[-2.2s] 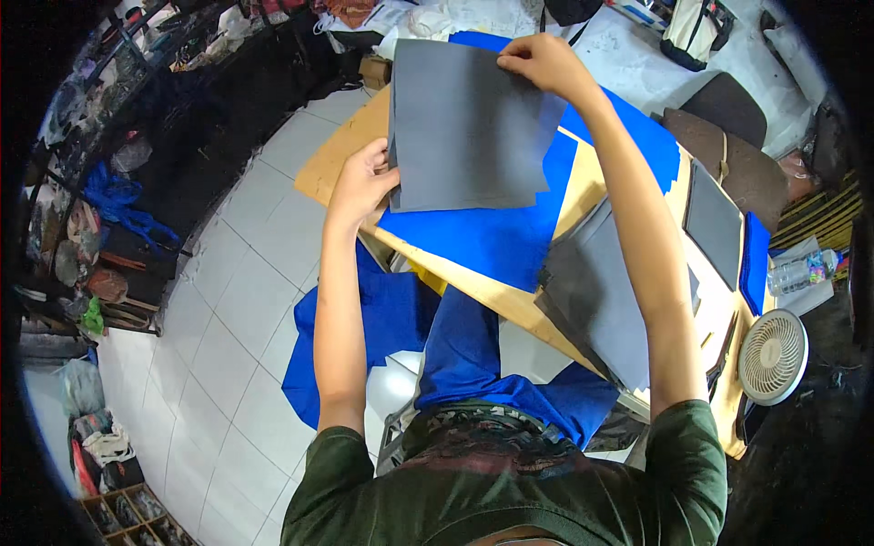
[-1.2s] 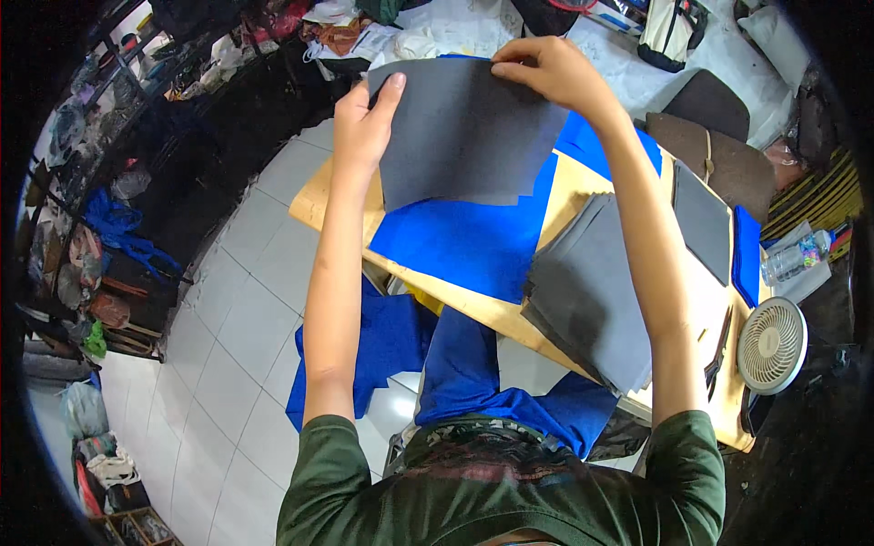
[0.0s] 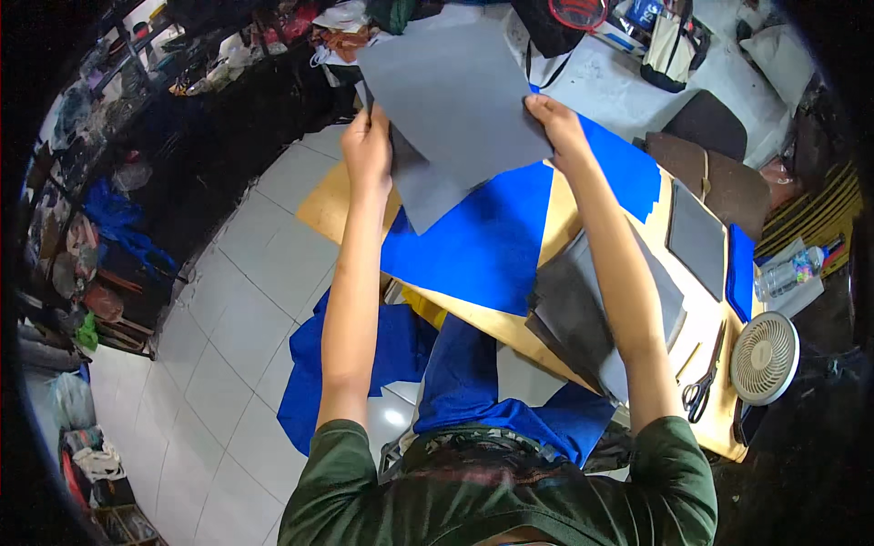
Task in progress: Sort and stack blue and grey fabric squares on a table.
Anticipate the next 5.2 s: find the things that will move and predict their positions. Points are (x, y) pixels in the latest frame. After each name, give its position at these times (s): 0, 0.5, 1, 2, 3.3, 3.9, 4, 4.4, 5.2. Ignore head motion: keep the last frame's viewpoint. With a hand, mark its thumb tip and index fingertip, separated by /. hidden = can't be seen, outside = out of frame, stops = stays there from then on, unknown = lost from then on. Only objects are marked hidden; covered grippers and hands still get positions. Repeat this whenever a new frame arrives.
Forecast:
bunch of grey fabric squares: (444, 136) (435, 150) (425, 171) (452, 166) (440, 204) (440, 208) (451, 206) stops
grey fabric square: (601, 307) (601, 307) (601, 307) (601, 307) (599, 302) (594, 296) (610, 287) (592, 178) (457, 215)
left hand: (379, 97)/(393, 99) (368, 102)/(382, 114) (374, 107)/(384, 120) (425, 99)/(415, 109) (395, 168)/(393, 163) (394, 174)/(390, 162) (398, 173)/(394, 163) (394, 171)/(396, 169) (401, 182)/(409, 172)
right hand: (527, 92)/(519, 98) (482, 123)/(475, 126) (428, 130)/(418, 102) (436, 98)/(437, 71) (629, 258)/(640, 244) (628, 252)/(637, 236) (642, 233)/(649, 219) (635, 125)/(631, 121) (438, 149)/(433, 129)

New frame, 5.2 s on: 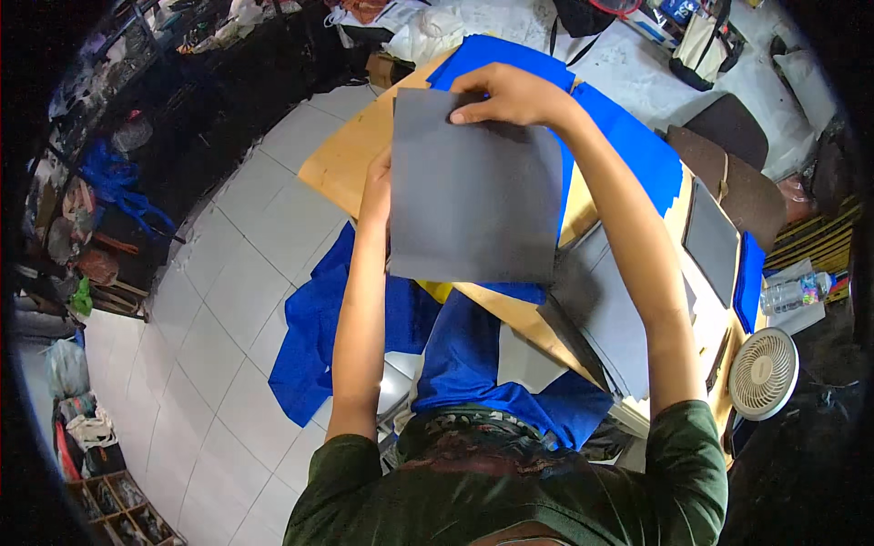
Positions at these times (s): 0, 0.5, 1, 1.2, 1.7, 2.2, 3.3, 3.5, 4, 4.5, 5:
bunch of grey fabric squares: (464, 184) (464, 188) (459, 188) (464, 183) (467, 184) (448, 172) stops
grey fabric square: (474, 187) (470, 188) (463, 188) (469, 182) (472, 185) (451, 172) stops
grey fabric square: hidden hidden hidden hidden hidden (625, 287) (632, 298) (628, 291) (623, 275) (620, 273) (651, 243)
left hand: (413, 147)/(422, 137) (397, 136)/(416, 138) (401, 145)/(412, 142) (411, 151)/(414, 137) (420, 154)/(415, 136) (411, 157)/(397, 131) stops
right hand: (457, 114)/(453, 94) (447, 118)/(447, 101) (424, 99)/(417, 79) (431, 98)/(418, 82) (455, 112)/(444, 89) (627, 167)/(632, 145) (662, 283)/(668, 270) (660, 273)/(670, 256) (659, 261)/(669, 256) (660, 262)/(670, 258) (667, 280)/(672, 259)

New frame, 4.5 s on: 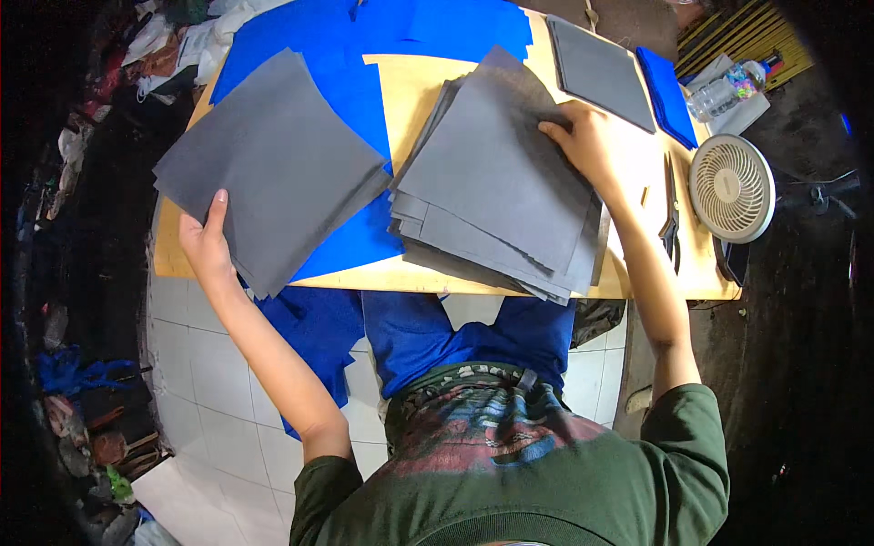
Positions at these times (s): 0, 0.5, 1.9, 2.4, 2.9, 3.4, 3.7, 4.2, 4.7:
bunch of grey fabric squares: (272, 171) (272, 171) (285, 168) (237, 203) (284, 173) (291, 173) (276, 170) (271, 164) (269, 165)
grey fabric square: (496, 161) (495, 115) (497, 178) (310, 174) (288, 170) (292, 170) (278, 169) (271, 163) (269, 165)
grey fabric square: hidden hidden hidden hidden hidden hidden (496, 179) (504, 172) (502, 151)
left hand: (221, 185)/(206, 172) (222, 189)/(205, 174) (226, 186)/(214, 174) (231, 188)/(220, 173) (202, 190)/(215, 170) (231, 180)/(220, 165) (221, 187)/(211, 172) stops
right hand: (544, 122)/(556, 112) (555, 141)/(547, 115) (521, 93)/(528, 86) (279, 73)/(278, 65) (231, 106)/(231, 95) (228, 104)/(225, 85) (393, 42)/(397, 26) (537, 121)/(543, 99) (553, 91)/(556, 80)

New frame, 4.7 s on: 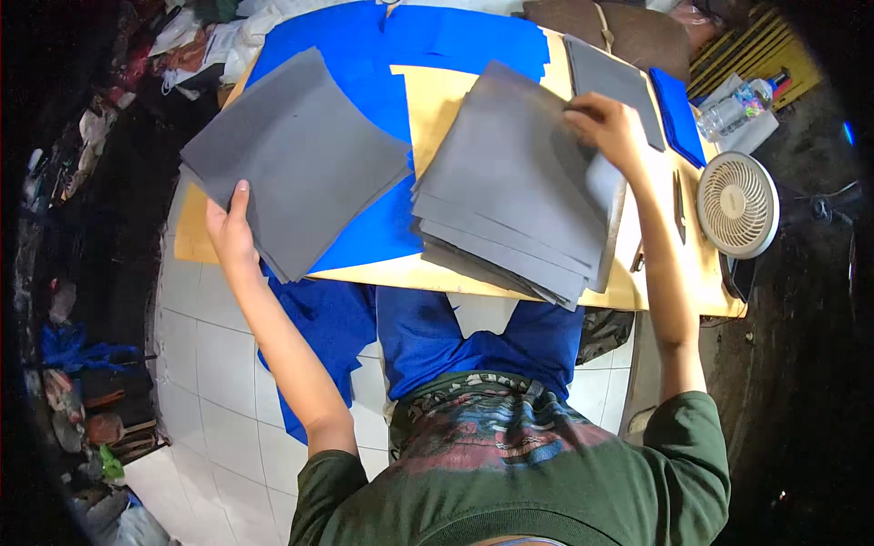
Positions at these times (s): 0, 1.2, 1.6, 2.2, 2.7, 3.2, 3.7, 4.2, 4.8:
bunch of grey fabric squares: (295, 161) (288, 166) (279, 162) (270, 80) (564, 23) (610, 95) (611, 96) (636, 94) (636, 94)
grey fabric square: (519, 161) (297, 160) (283, 160) (267, 83) (565, 23) (608, 93) (608, 94) (623, 87) (623, 87)
grey fabric square: hidden hidden hidden (513, 194) (513, 194) (513, 194) (513, 194) (507, 186) (535, 164)
left hand: (243, 175)/(233, 161) (213, 175)/(226, 157) (239, 179)/(217, 161) (227, 148)/(209, 126) outside (577, 59)/(566, 55) (573, 63)/(562, 67) (522, 126)/(522, 103) (506, 91)/(500, 57)
right hand: (569, 106)/(572, 97) (347, 103)/(356, 96) (327, 108)/(342, 95) (329, 54)/(326, 49) (607, 8)/(620, 13) (630, 87)/(644, 92) (632, 88)/(641, 95) (587, 154)/(592, 136) (620, 134)/(621, 125)

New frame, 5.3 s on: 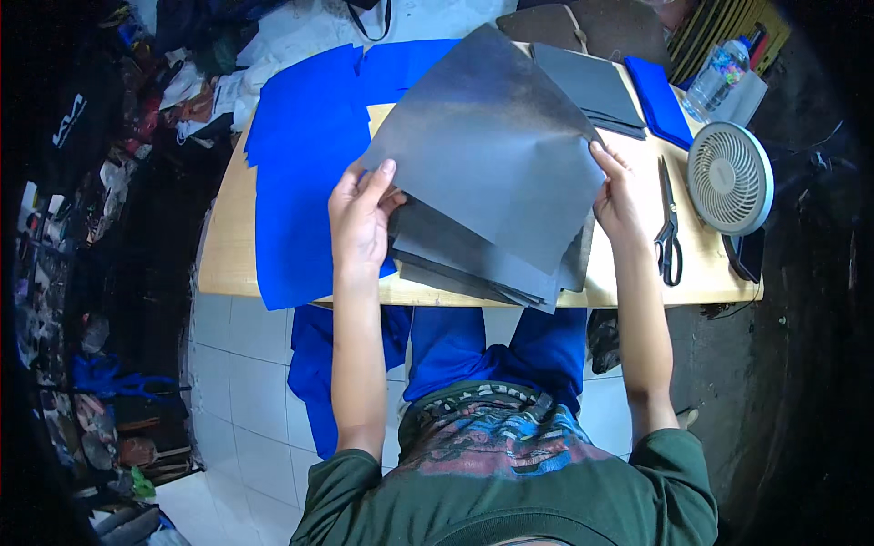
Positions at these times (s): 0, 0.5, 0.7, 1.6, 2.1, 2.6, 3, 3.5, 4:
grey fabric square: (485, 150) (349, 180) (340, 204) (375, 200) (388, 177) (460, 175) (453, 164) (335, 174) (338, 181)
grey fabric square: hidden (505, 207) (503, 203) (573, 144) (497, 184) (472, 174) (461, 161) (334, 174) (338, 181)
left hand: (388, 159)/(385, 145) (296, 186)/(305, 171) (279, 211)/(288, 197) (308, 194)/(319, 180) (371, 143)/(385, 132) (385, 136)/(407, 126) (397, 136)/(402, 125) (270, 181)/(277, 171) (272, 188)/(283, 176)
right hand: (595, 143)/(589, 138) (579, 173)/(593, 157) (572, 186)/(594, 166) (644, 123)/(644, 107) (588, 92)/(579, 77) (541, 98)/(540, 92) (547, 92)/(551, 89) (542, 153)/(553, 138) (547, 151)/(553, 128)

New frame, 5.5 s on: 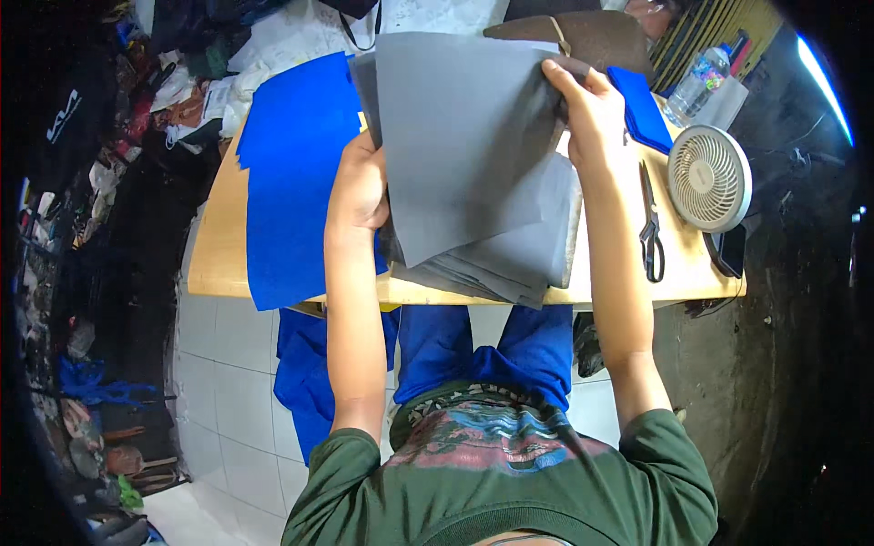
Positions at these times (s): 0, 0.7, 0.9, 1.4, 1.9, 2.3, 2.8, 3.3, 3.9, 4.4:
grey fabric square: (371, 96) (466, 141) (453, 127) (290, 164) (304, 172) (326, 172) (336, 162) (461, 144) (483, 142) (475, 143)
grey fabric square: (462, 143) (473, 139) (452, 127) (287, 165) (302, 172) (324, 172) (335, 162) (461, 144) (469, 143) (475, 143)
grey fabric square: hidden hidden hidden (491, 198) (492, 197) (502, 186) (564, 139) (628, 164) (514, 151) (532, 174)
left hand: (401, 128)/(416, 121) (421, 111)/(421, 95) (386, 103)/(381, 88) (233, 177)/(246, 172) (248, 183)/(259, 173) (267, 181)/(273, 171) (283, 154)/(280, 142) (425, 103)/(428, 93) (444, 123)/(452, 101) (464, 119)/(469, 107)
right hand: (546, 62)/(546, 60) (555, 50)/(561, 45) (570, 50)/(562, 46) (535, 157)/(542, 147) (540, 154)/(548, 139) (546, 144)/(555, 130) (640, 103)/(658, 45) (659, 68)/(632, 1) (578, 78)/(615, 39) (572, 78)/(566, 80)

